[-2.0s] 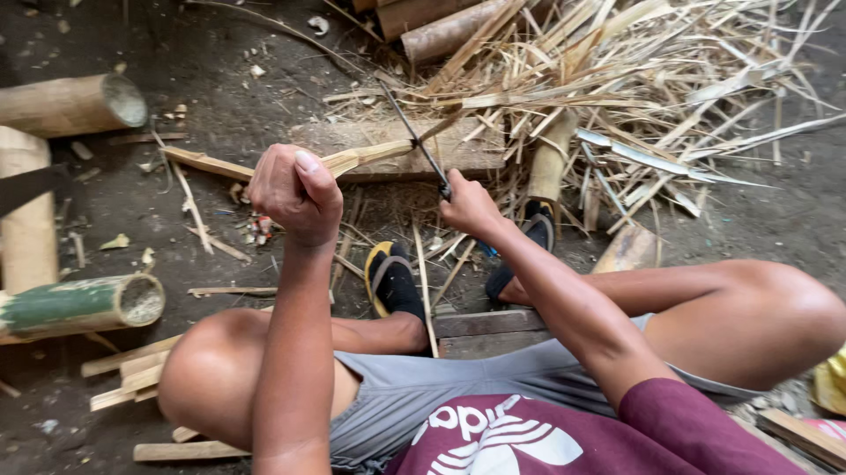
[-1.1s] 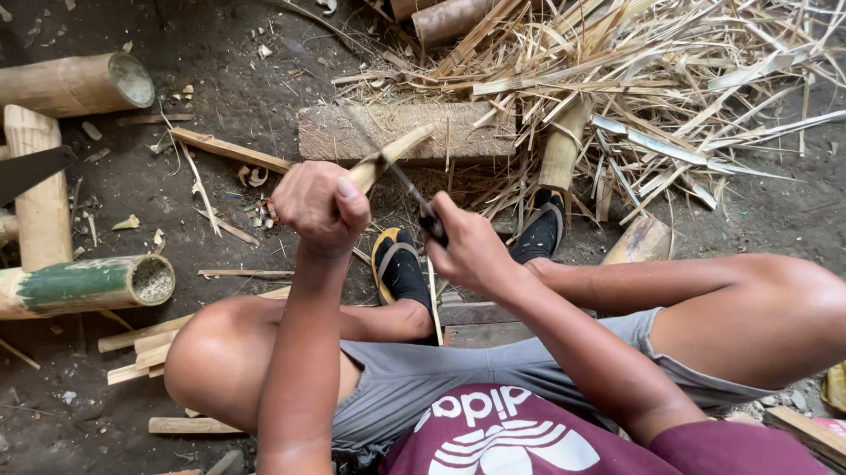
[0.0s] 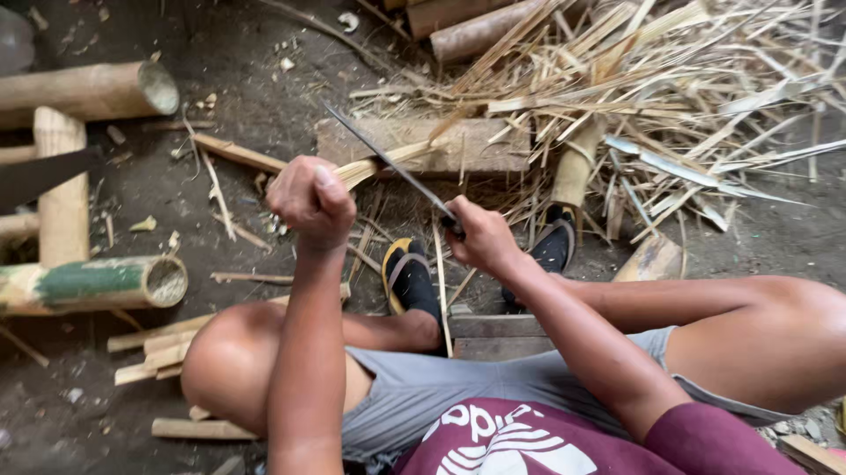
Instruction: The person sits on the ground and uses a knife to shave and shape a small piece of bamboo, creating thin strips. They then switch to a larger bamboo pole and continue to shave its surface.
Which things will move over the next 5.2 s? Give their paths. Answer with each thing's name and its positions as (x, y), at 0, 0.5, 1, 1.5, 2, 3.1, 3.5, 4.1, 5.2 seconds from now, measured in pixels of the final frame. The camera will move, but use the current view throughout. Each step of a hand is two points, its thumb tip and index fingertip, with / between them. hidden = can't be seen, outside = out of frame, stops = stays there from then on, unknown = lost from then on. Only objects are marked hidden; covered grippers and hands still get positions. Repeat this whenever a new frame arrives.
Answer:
long knife with dark handle: (397, 168) (443, 151) (461, 152) (453, 152) (374, 156) (406, 167) (418, 154) (503, 156) (379, 174)
pale split bamboo stick: (368, 166) (366, 156) (375, 159) (374, 167) (394, 158) (366, 140) (367, 140) (382, 149) (403, 171)
left hand: (313, 166)/(324, 174) (314, 162)/(324, 174) (317, 163)/(325, 171) (314, 171)/(332, 183) (341, 157)/(348, 174) (308, 124)/(320, 142) (308, 108)/(321, 131) (351, 115)/(348, 106) (355, 180)/(350, 160)
right hand: (446, 213)/(451, 199) (466, 215)/(474, 204) (482, 214)/(490, 200) (486, 222)/(491, 207) (438, 239)/(447, 222) (430, 222)/(435, 207) (443, 220)/(453, 209) (498, 221)/(507, 217) (440, 241)/(449, 222)

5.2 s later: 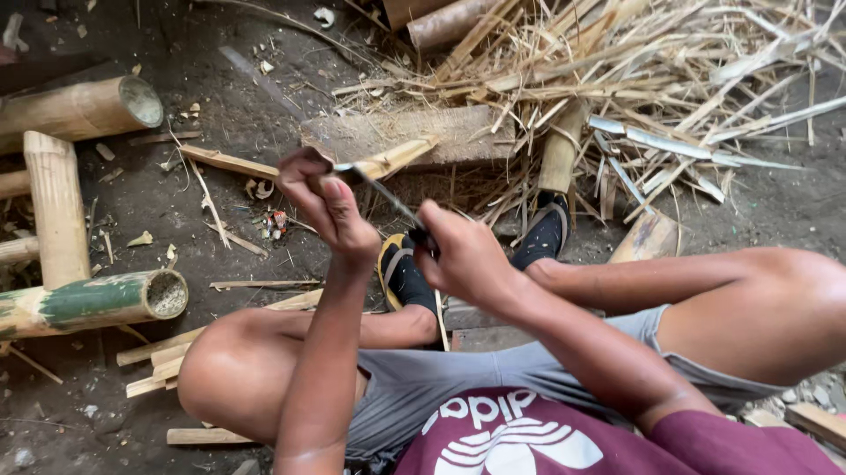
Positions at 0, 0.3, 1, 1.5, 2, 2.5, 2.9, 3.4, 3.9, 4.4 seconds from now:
long knife with dark handle: (357, 172) (397, 137) (445, 158) (372, 148) (383, 137) (390, 172) (360, 136) (445, 149) (383, 133) (378, 131)
pale split bamboo stick: (374, 166) (347, 157) (339, 152) (397, 162) (373, 171) (393, 167) (382, 151) (360, 146) (365, 152) (358, 146)
left hand: (325, 178)/(321, 160) (292, 159)/(295, 151) (282, 153)/(287, 151) (368, 179)/(359, 164) (349, 180)/(339, 169) (367, 185)/(353, 170) (347, 168)/(332, 147) (323, 154)/(318, 146) (334, 156)/(324, 149) (310, 153)/(311, 148)
right hand: (423, 234)/(430, 214) (435, 214)/(443, 198) (462, 203)/(465, 193) (439, 242)/(449, 226) (426, 232)/(434, 206) (433, 222)/(441, 207) (434, 210)/(441, 198) (457, 200)/(463, 183) (437, 219)/(442, 201) (425, 226)/(433, 207)

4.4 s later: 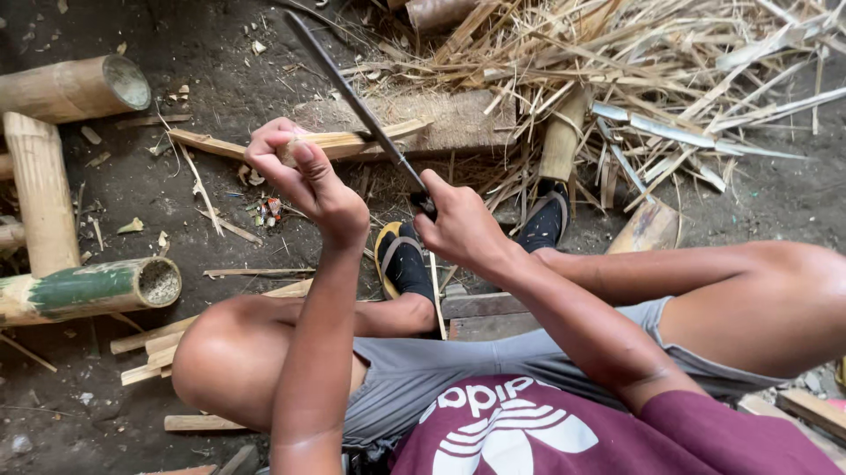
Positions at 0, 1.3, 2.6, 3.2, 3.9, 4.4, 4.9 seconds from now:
long knife with dark handle: (370, 124) (434, 141) (435, 136) (421, 139) (462, 162) (438, 163) (393, 173)
pale split bamboo stick: (350, 141) (343, 145) (333, 142) (336, 136) (356, 87) (371, 147) (356, 160)
left hand: (300, 150)/(301, 144) (269, 143)/(275, 138) (265, 135)/(268, 134) (293, 126)/(291, 124) (395, 119)/(387, 115) (311, 123)/(322, 132) (282, 142)/(299, 166)
right hand: (420, 222)/(428, 203) (463, 197)/(467, 186) (465, 202)/(467, 193) (462, 199)/(471, 184) (472, 215)/(481, 197) (462, 226)/(464, 209) (427, 215)/(434, 202)

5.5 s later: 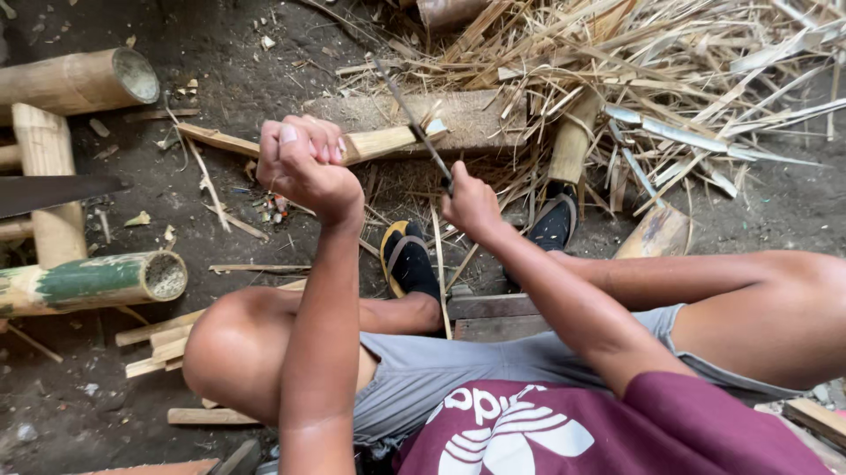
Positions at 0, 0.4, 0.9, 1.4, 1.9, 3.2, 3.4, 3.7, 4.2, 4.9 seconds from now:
long knife with dark handle: (420, 133) (426, 135) (453, 127) (453, 147) (403, 164) (350, 136) (442, 131) (373, 128) (373, 131) (424, 147)
pale split bamboo stick: (368, 144) (367, 149) (371, 143) (337, 132) (349, 158) (347, 150) (346, 148) (347, 141) (352, 141) (340, 135)
left hand: (291, 127)/(309, 152) (300, 128)/(319, 152) (297, 121)/(314, 148) (225, 108)/(268, 112) (298, 144)/(314, 165) (296, 136)/(310, 155) (277, 135)/(294, 153) (293, 134)/(306, 149) (295, 130)/(308, 150) (259, 116)/(292, 135)
right hand: (444, 204)/(457, 189) (449, 204)/(461, 188) (459, 183)/(469, 173) (474, 199)/(484, 188) (426, 207)/(435, 191) (422, 199)/(429, 186) (457, 187)/(463, 174) (441, 203)/(445, 188) (433, 204)/(438, 187) (451, 203)/(457, 190)

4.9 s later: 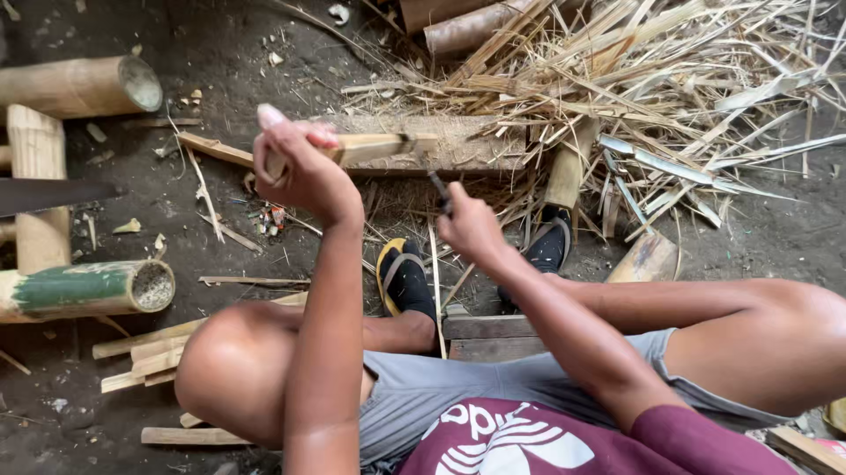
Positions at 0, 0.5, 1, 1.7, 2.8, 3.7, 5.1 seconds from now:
long knife with dark handle: (426, 164) (428, 163) (442, 156) (400, 136) (444, 150) (414, 141) (404, 155)
pale split bamboo stick: (350, 149) (352, 158) (340, 142) (355, 128) (341, 124) (330, 139) (360, 145)
left hand: (274, 128)/(305, 147) (290, 132)/(313, 156) (275, 118)/(288, 123) (319, 101)/(311, 102) (311, 103)/(307, 109) (288, 117)/(286, 124) (337, 115)/(322, 123)
right hand: (450, 218)/(457, 206) (458, 222)/(461, 210) (467, 209)/(475, 197) (429, 216)/(440, 201) (463, 209)/(469, 193) (444, 217)/(448, 204) (439, 236)/(447, 221)

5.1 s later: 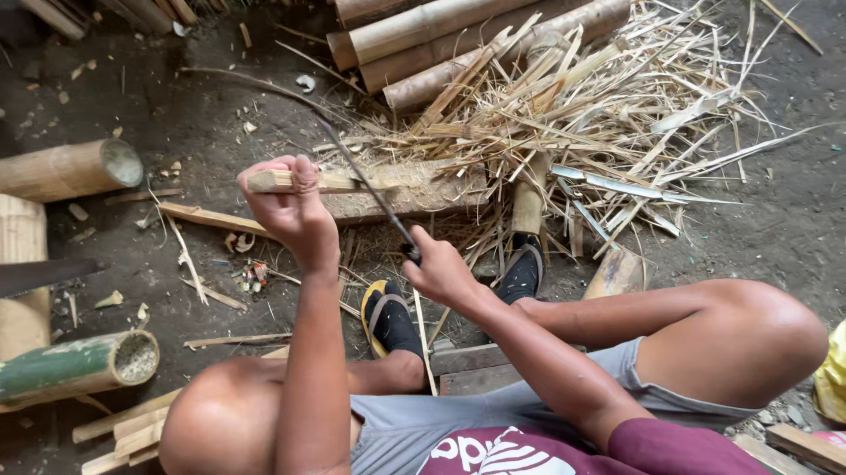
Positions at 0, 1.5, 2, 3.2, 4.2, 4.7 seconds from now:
long knife with dark handle: (371, 191) (401, 195) (401, 187) (406, 205) (213, 282) (221, 394)
pale split bamboo stick: (325, 183) (295, 189) (297, 190) (301, 202) (201, 317) (231, 425)
left hand: (301, 159)/(289, 168) (257, 170)/(247, 176) (256, 168)/(242, 172) (258, 190)/(253, 197) (233, 314)/(233, 322) (255, 390)/(232, 419)
right hand: (413, 263)/(419, 249) (424, 247)/(431, 233) (430, 248)/(432, 239) (435, 257)/(437, 243) (277, 323)/(285, 312) (280, 385)/(278, 371)

